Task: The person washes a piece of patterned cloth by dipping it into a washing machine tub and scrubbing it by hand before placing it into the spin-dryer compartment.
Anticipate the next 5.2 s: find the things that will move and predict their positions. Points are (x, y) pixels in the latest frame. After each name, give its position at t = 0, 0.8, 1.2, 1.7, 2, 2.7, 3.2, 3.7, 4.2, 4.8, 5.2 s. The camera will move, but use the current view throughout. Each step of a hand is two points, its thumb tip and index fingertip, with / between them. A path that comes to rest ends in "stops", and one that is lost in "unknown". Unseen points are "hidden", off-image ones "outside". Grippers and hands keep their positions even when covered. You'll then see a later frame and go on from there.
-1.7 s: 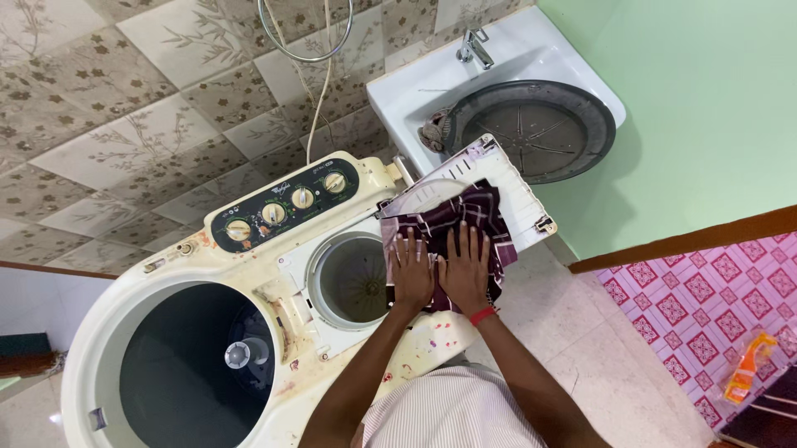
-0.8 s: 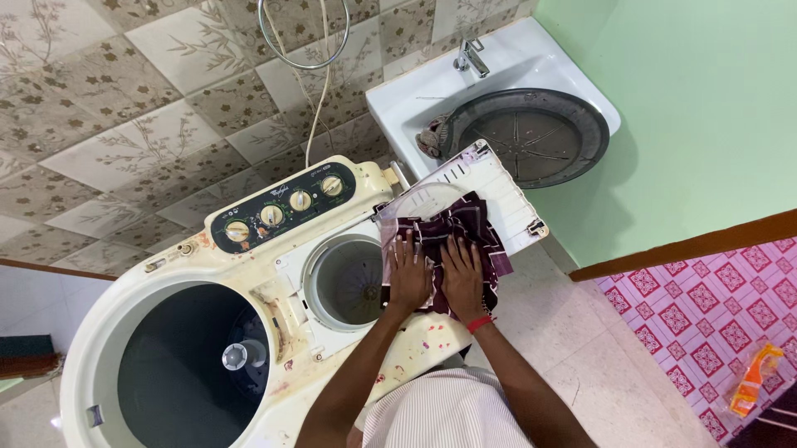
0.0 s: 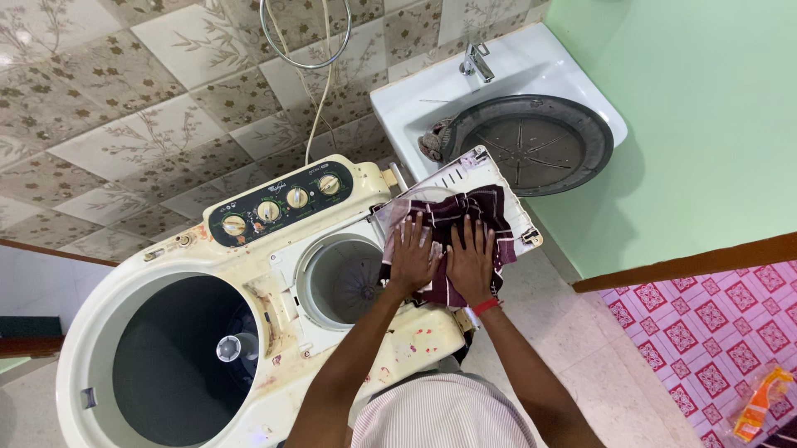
maroon patterned cloth: (448, 243) (436, 244) (419, 218) (436, 233) (432, 221) (343, 234) (283, 251) (296, 260) (308, 331) (351, 327) (374, 308)
left hand: (438, 250)/(426, 225) (428, 261)/(404, 246) (409, 227)/(392, 212) (427, 242)/(412, 218) (424, 226)/(409, 202) (325, 250)/(306, 226) (283, 285)/(251, 264) (279, 285)/(263, 265) (306, 352)/(277, 325) (339, 352)/(325, 335) (364, 337)/(361, 321)
right hand: (448, 244)/(455, 223) (435, 251)/(431, 231) (412, 213)/(405, 193) (435, 231)/(434, 210) (427, 219)/(429, 196) (331, 243)/(340, 224) (289, 279)/(283, 255) (292, 272)/(296, 248) (314, 337)/(321, 325) (334, 332)/(351, 326) (354, 317)/(364, 306)

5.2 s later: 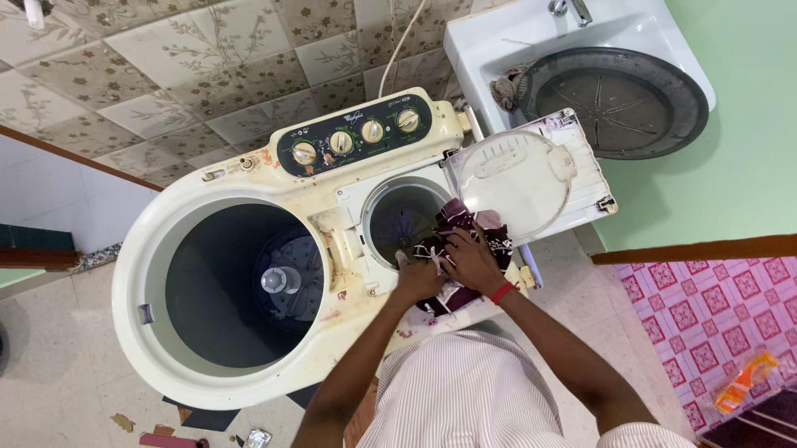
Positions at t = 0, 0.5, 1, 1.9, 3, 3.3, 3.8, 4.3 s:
maroon patterned cloth: (458, 255) (449, 180) (434, 262) (432, 263) (388, 252) (416, 244) (415, 237) (403, 246)
left hand: (444, 281)/(438, 266) (445, 212)/(438, 188) (409, 275)/(406, 274) (419, 262)/(418, 267) (393, 249)/(378, 245) (409, 256)/(396, 252) (410, 252)/(397, 246) (396, 257)/(382, 247)
right hand: (443, 260)/(450, 252) (444, 186)/(440, 164) (426, 269)/(435, 269) (422, 262)/(436, 266) (398, 270)/(398, 266) (412, 259)/(413, 248) (406, 249)/(407, 236) (397, 268)/(395, 247)

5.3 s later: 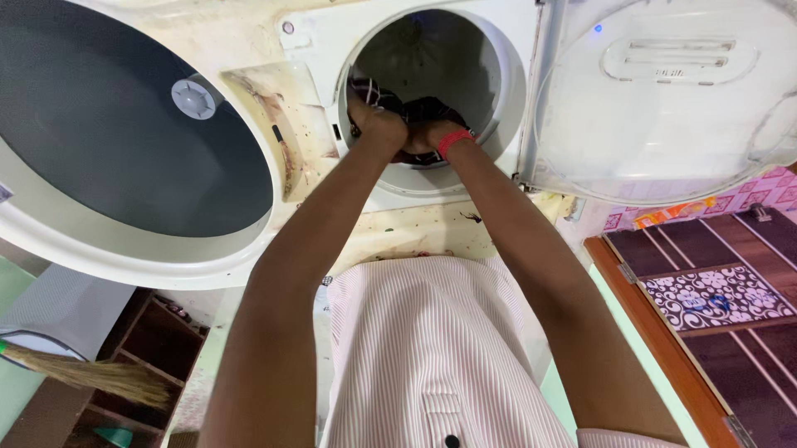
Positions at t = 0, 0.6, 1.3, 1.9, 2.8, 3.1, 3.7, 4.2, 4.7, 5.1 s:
maroon patterned cloth: (411, 117) (400, 128) (421, 138) (422, 129) (440, 129) (428, 136) (409, 140) (407, 148) (449, 190) (453, 270)
left hand: (386, 140)/(377, 108) (372, 151)/(365, 111) (397, 160)/(389, 137) (420, 169)/(406, 146) (425, 159)/(416, 157) (402, 146)/(394, 122) (383, 149)/(393, 102) (380, 162)/(389, 117) (433, 228)/(412, 185) (436, 357)/(422, 296)
right hand: (396, 147)/(405, 133) (393, 155)/(398, 141) (424, 147)/(429, 145) (430, 162)/(434, 157) (440, 160)/(445, 159) (411, 168)/(420, 165) (390, 163)/(398, 157) (383, 170)/(388, 158) (442, 242)/(449, 213) (462, 342)/(481, 315)

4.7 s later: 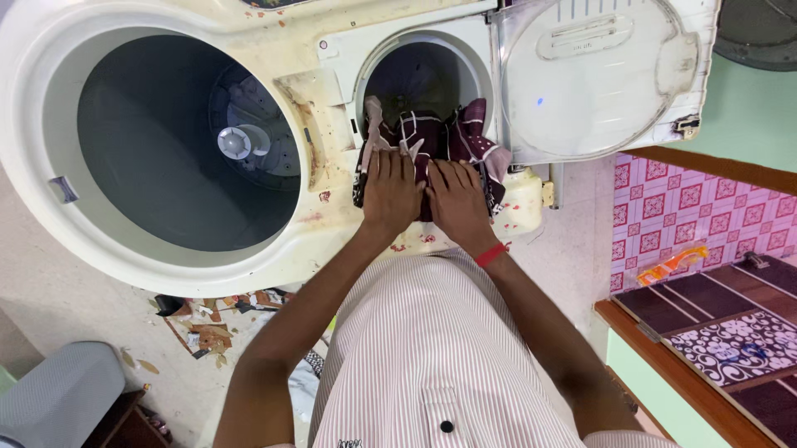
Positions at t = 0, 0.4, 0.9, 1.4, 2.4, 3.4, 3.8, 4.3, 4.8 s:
maroon patterned cloth: (430, 152) (437, 192) (466, 209) (536, 225) (401, 253) (405, 333) (425, 222) (425, 249) (439, 267)
left hand: (422, 185)/(402, 154) (436, 272)/(418, 220) (457, 219)/(444, 175) (538, 250)/(527, 208) (325, 269)/(298, 251) (275, 286)/(270, 257) (302, 267)/(274, 241) (386, 301)/(368, 279) (377, 287)/(360, 258)
right hand: (430, 191)/(432, 169) (452, 250)/(462, 221) (466, 216)/(469, 181) (539, 248)/(550, 216) (412, 259)/(413, 236) (515, 373)/(513, 330) (515, 248)/(520, 227) (469, 274)/(474, 248) (436, 259)/(437, 229)

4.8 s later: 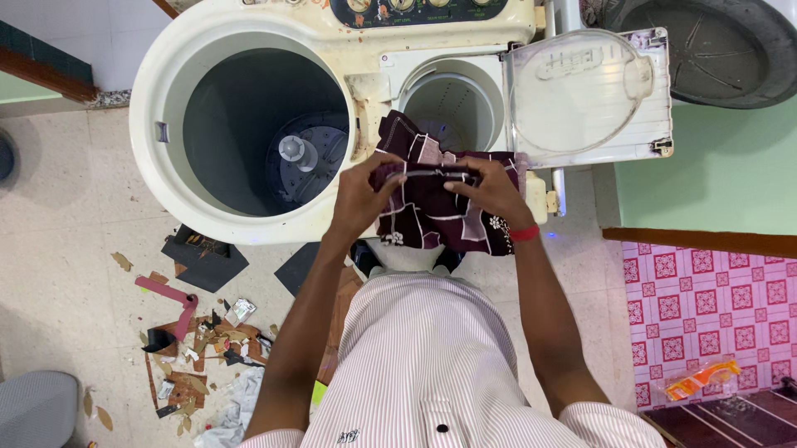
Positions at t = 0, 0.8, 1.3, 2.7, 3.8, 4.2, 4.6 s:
maroon patterned cloth: (446, 189) (442, 181) (441, 201) (423, 198) (429, 190) (436, 198) (441, 201)
left hand: (404, 179)/(396, 161) (393, 231)/(381, 209) (376, 248)/(375, 246) (387, 246)/(373, 232) (379, 227)/(376, 219) (471, 206)/(475, 199) (524, 192)/(519, 173)
right hand: (444, 193)/(446, 177) (496, 239)/(515, 214) (520, 253)/(517, 245) (404, 148)/(412, 155) (514, 208)/(520, 204) (499, 237)/(494, 236) (505, 252)/(500, 248)

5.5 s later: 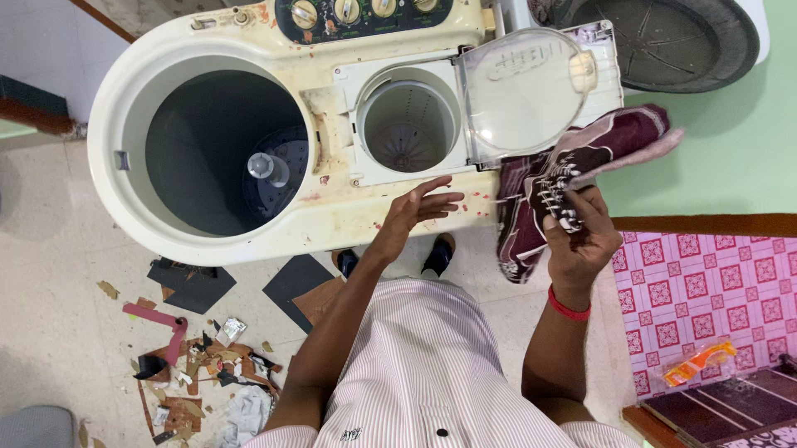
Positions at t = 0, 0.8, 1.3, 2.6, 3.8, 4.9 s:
maroon patterned cloth: (573, 180) (422, 202) (315, 227) (372, 218) (334, 156) (329, 156)
left hand: (416, 194)/(442, 173) (402, 210)/(393, 176) (294, 236)/(276, 209) (360, 218)/(333, 199) (327, 161)/(314, 145) (330, 162)/(317, 145)
right hand: (547, 215)/(552, 200) (425, 194)/(449, 166) (307, 223)/(324, 187) (370, 211)/(372, 176) (334, 154)/(327, 126) (335, 153)/(332, 121)

